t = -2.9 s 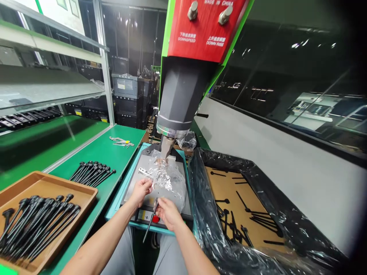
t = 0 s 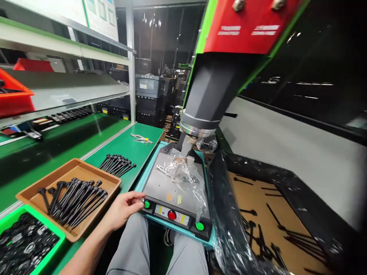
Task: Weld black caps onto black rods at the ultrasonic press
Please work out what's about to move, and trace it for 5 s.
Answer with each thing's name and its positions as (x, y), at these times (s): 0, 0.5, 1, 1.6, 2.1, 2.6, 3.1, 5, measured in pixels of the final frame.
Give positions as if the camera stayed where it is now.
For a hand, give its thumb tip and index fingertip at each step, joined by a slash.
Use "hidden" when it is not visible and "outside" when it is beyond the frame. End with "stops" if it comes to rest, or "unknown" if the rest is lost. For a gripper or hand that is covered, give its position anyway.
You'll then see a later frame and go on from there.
clear plastic film: (185, 177) (185, 177) (185, 177) (185, 177) (185, 177) (185, 177) (186, 173) (185, 168)
black plastic rod: hidden (193, 219) (193, 217) (187, 219) (179, 222) (186, 227) (187, 202) (180, 170)
small black cap: (143, 199) (168, 212) (171, 209) (172, 210) (171, 211) (183, 205) hidden hidden
left hand: (144, 203)/(146, 196) (166, 217)/(168, 208) (171, 214)/(174, 205) (171, 215)/(174, 206) (171, 211)/(177, 208) (171, 192)/(169, 183) (176, 177)/(172, 178) (176, 175)/(172, 177)

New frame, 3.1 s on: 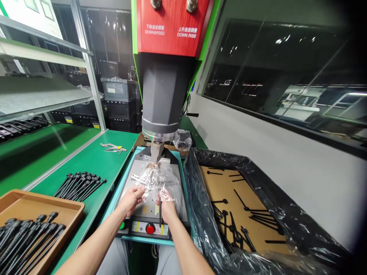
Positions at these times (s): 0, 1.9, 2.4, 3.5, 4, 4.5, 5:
black plastic rod: (161, 213) (152, 178) stops
left hand: (147, 188)/(144, 189) (147, 186)/(144, 188) (147, 190)/(142, 194) (147, 188)/(144, 192) (126, 228)/(121, 234) (126, 234)/(120, 242) (137, 218)/(137, 220)
right hand: (160, 190)/(160, 188) (158, 182)/(160, 176) (175, 191)/(180, 185) (168, 198)/(168, 192) (170, 238)/(171, 239) (165, 248)/(165, 252) (159, 226)/(157, 223)

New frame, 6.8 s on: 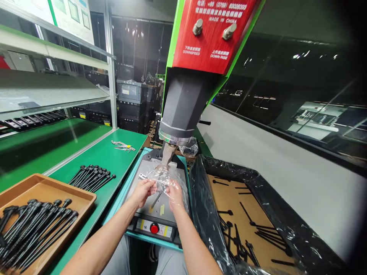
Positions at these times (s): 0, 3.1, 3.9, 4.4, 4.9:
clear plastic film: (164, 179) (169, 186) stops
black plastic rod: hidden (257, 216) (171, 231) (165, 237) (157, 240)
small black cap: hidden (76, 227) (153, 227) stops
left hand: (156, 181)/(155, 182) (76, 231)/(79, 224) (153, 235)/(159, 217) (151, 234)/(159, 218) (153, 230)/(160, 220)
right hand: (168, 181)/(166, 182) (266, 216)/(271, 224) (184, 233)/(183, 233) (171, 235)/(171, 237) (157, 243)/(153, 244)

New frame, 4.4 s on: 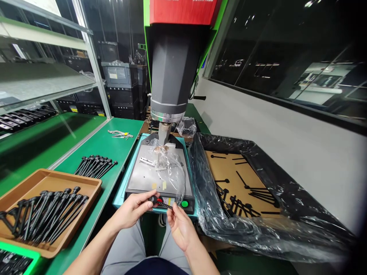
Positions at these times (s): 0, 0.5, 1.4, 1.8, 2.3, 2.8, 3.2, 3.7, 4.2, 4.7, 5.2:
clear plastic film: (167, 163) (167, 163) (167, 163) (167, 163) (169, 163) (168, 162) (167, 156) (165, 154) (163, 156) (162, 153) (162, 153)
black plastic rod: (166, 205) (160, 208) (158, 202) (161, 196) (166, 178) (163, 164) (162, 158) (159, 157) stops
small black cap: (154, 199) (157, 199) (158, 197) (160, 185) hidden hidden hidden hidden hidden hidden hidden
left hand: (153, 203)/(159, 191) (155, 201)/(161, 193) (157, 197)/(162, 189) (151, 178)/(149, 175) (150, 166)/(151, 166) (142, 170)/(142, 169) (144, 167)/(143, 166) (144, 165)/(142, 165) (144, 167)/(142, 166) (143, 173)/(142, 173) (140, 198)/(135, 204)
right hand: (172, 203)/(173, 205) (160, 210)/(157, 212) (158, 201)/(157, 207) (160, 185)/(158, 185) (168, 168)/(169, 164) (164, 159)/(164, 156) (163, 151)/(163, 147) (163, 148)/(161, 147) (167, 153)/(167, 150) (177, 184)/(175, 184) (180, 204)/(180, 208)

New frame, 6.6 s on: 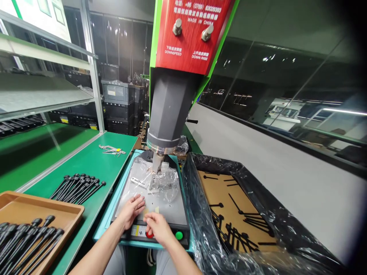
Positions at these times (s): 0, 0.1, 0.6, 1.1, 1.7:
black plastic rod: (152, 183) (152, 183) (152, 183) (156, 178) (144, 227)
left hand: (143, 197)/(141, 195) (144, 193)/(141, 190) (147, 187)/(146, 188) (146, 176)/(146, 175) (146, 186)/(147, 188)
right hand: (146, 217)/(144, 218) (145, 214)/(141, 213) (154, 193)/(155, 182) (156, 168)/(155, 167) (154, 204)/(150, 206)

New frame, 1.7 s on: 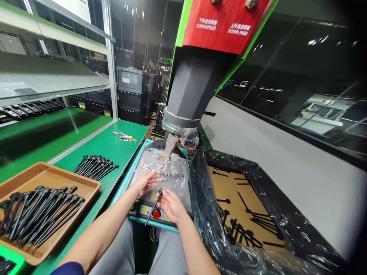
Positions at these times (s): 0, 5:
left hand: (156, 172)/(157, 174) outside

